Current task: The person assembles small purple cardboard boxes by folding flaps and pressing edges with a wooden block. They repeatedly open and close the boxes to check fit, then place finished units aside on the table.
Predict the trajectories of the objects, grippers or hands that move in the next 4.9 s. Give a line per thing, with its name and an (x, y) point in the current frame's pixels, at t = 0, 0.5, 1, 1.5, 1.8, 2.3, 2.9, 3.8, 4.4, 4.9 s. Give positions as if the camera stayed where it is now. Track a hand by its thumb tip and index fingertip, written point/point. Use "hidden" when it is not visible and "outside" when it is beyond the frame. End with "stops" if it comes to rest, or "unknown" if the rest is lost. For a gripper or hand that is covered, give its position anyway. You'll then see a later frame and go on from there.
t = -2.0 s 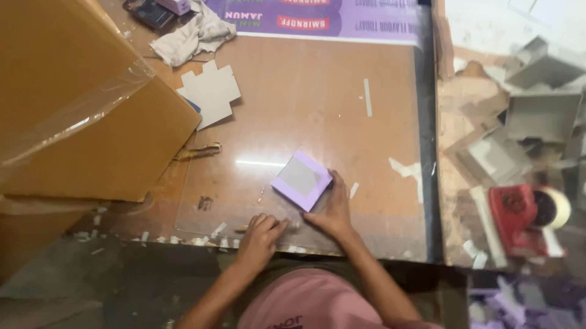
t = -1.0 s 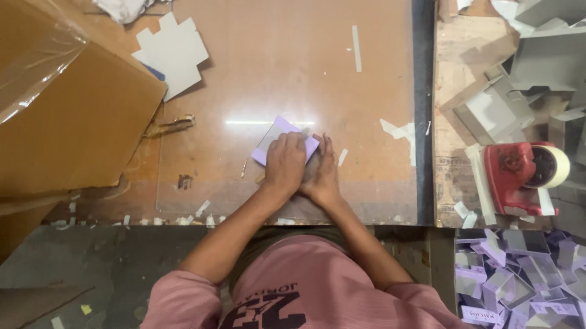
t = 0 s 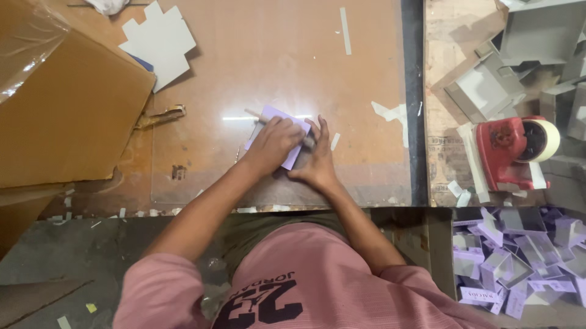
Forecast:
wooden pressing stick: (279, 127) (278, 129) (277, 168) (219, 140) (239, 149) (279, 176) (245, 145) (247, 145) (253, 113) (288, 147)
small purple cardboard box: (277, 138) (279, 141) (275, 131) (279, 136) (279, 134) (276, 131) (275, 125) (297, 123) (295, 120) (277, 123)
left hand: (297, 144)/(302, 138) (291, 149)/(297, 143) (279, 169)/(285, 151) (224, 139)/(218, 122) (245, 142)/(244, 126) (282, 174)/(286, 156) (252, 142)/(249, 126) (252, 143)/(251, 126) (270, 112)/(284, 87) (292, 146)/(304, 125)
right hand: (287, 175)/(323, 118) (287, 176)/(317, 118) (284, 169)/(316, 118) (286, 170)/(314, 123) (282, 168)/(311, 121) (280, 162)/(311, 122) (274, 166)/(300, 119) (308, 135)/(313, 117) (293, 142)/(304, 112) (298, 139)/(300, 122)

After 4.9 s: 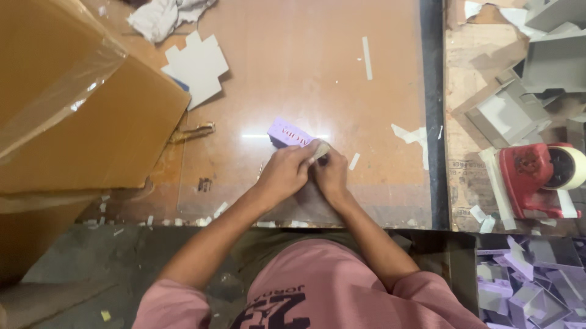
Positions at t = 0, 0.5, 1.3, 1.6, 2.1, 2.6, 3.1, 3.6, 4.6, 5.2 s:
wooden pressing stick: (302, 162) (233, 127) (300, 170) (304, 182) (272, 149) (265, 148) (253, 146) (267, 157) (267, 145) (268, 139)
small purple cardboard box: (293, 140) (296, 141) (296, 140) (296, 150) (303, 160) (298, 157) (300, 154) (286, 146) (302, 146) (302, 148)
left hand: (306, 161)/(318, 142) (242, 120)/(237, 101) (316, 170)/(310, 153) (319, 185)/(320, 168) (273, 156)/(270, 135) (267, 148)/(266, 130) (260, 153)/(251, 133) (284, 160)/(274, 137) (278, 143)/(279, 125) (282, 135)/(280, 118)
right hand: (312, 156)/(314, 140) (312, 152)/(317, 146) (293, 193)/(312, 142) (306, 183)/(311, 146) (316, 186)/(317, 155) (308, 166)/(312, 148) (311, 170)/(315, 153) (287, 177)/(292, 155) (303, 166)/(310, 143) (302, 166)/(309, 144)

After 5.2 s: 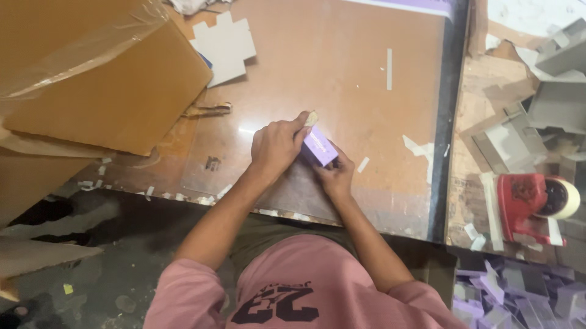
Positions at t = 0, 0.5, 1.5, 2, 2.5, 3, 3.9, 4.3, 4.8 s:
wooden pressing stick: (295, 131) (280, 116) (322, 162) (298, 125) (298, 147) (288, 148) (300, 140) (313, 154) (300, 152)
small purple cardboard box: (318, 146) (316, 138) (320, 133) (321, 145) (340, 144) (339, 140) (316, 154) (334, 177) (327, 160)
left hand: (309, 129)/(309, 113) (295, 117)/(293, 108) (329, 165)/(330, 150) (306, 124)/(300, 109) (306, 151)/(309, 141) (302, 135)/(305, 118) (305, 142)/(311, 125) (326, 158)/(324, 136) (321, 161)/(313, 141)
right hand: (315, 164)/(325, 144) (315, 161)/(328, 139) (322, 163)/(329, 148) (321, 168)/(331, 144) (353, 145)/(384, 136) (311, 151)/(319, 143) (329, 169)/(317, 164) (333, 159)/(322, 154) (341, 167)/(329, 153)

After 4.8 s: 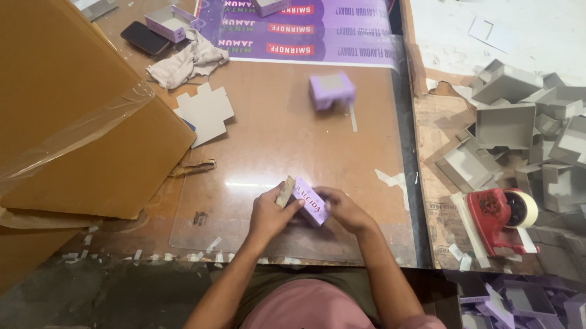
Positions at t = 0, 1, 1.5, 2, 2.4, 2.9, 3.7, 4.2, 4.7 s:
wooden pressing stick: (282, 197) (279, 186) (297, 215) (267, 185) (285, 215) (260, 174) (266, 218) (260, 218) (230, 211)
small purple cardboard box: (308, 201) (306, 199) (301, 200) (299, 199) (297, 203) (299, 205) (276, 198) (273, 203) (277, 207)
left hand: (302, 202)/(293, 186) (287, 180)/(286, 171) (302, 211)/(303, 202) (272, 178)/(268, 164) (293, 212)/(295, 201) (270, 174)/(268, 165) (288, 222)/(292, 220) (275, 237)/(279, 232) (238, 204)/(238, 200)
right hand: (322, 206)/(309, 195) (317, 216)/(307, 211) (312, 227)/(305, 216) (311, 223)/(302, 216) (309, 234)/(302, 225) (324, 218)/(312, 207) (274, 221)/(311, 197) (270, 244)/(311, 200) (277, 241)/(307, 199)

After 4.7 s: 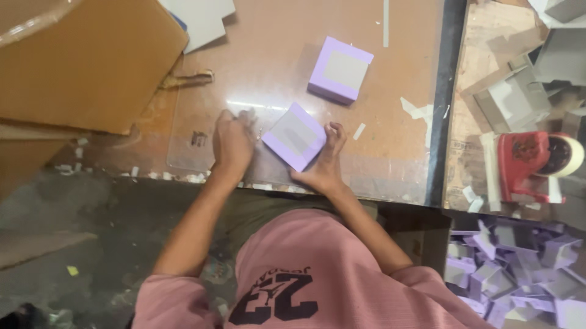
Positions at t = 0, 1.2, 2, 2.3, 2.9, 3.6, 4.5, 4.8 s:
wooden pressing stick: (238, 130) (240, 136) (282, 117) (273, 152) (284, 162) (291, 128) (277, 139) (280, 119)
small purple cardboard box: (296, 137) (541, 259) stops
small purple cardboard box: (341, 70) (345, 70) (305, 142) (304, 138) (302, 126) (295, 132) (303, 138) (308, 119)
left hand: (247, 122)/(247, 117) (255, 128)/(253, 116) (294, 125)/(307, 117) (274, 164)/(292, 151) (302, 161)/(305, 142) (310, 119)/(310, 105) (278, 123)/(281, 128) (283, 119)/(289, 111)
right hand: (290, 166)/(329, 124) (349, 111)/(365, 40) (319, 167)/(326, 116) (311, 161)/(322, 122) (301, 154)/(329, 122) (303, 160)/(343, 124) (320, 141)/(337, 114) (337, 135)/(338, 120)

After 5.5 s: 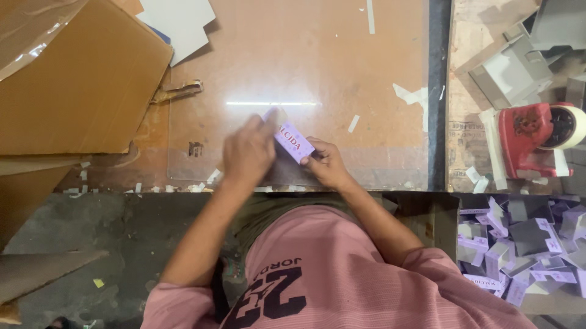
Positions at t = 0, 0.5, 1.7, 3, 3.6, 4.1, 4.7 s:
wooden pressing stick: (264, 131) (237, 98) (255, 105) (262, 127) (257, 106) (281, 157) (300, 161)
small purple cardboard box: (287, 144) (281, 131) (282, 130) (286, 146) (284, 131) (283, 141) (294, 126)
left hand: (271, 137)/(278, 114) (251, 96)/(250, 101) (261, 99)/(266, 93) (260, 125)/(269, 102) (262, 111)/(267, 90) (285, 159)/(289, 139) (307, 173)/(303, 143)
right hand: (302, 160)/(297, 152) (305, 153)/(298, 146) (295, 159)/(294, 156) (301, 154)/(294, 147) (298, 153)/(293, 148) (300, 162)/(298, 145) (320, 149)/(308, 146)

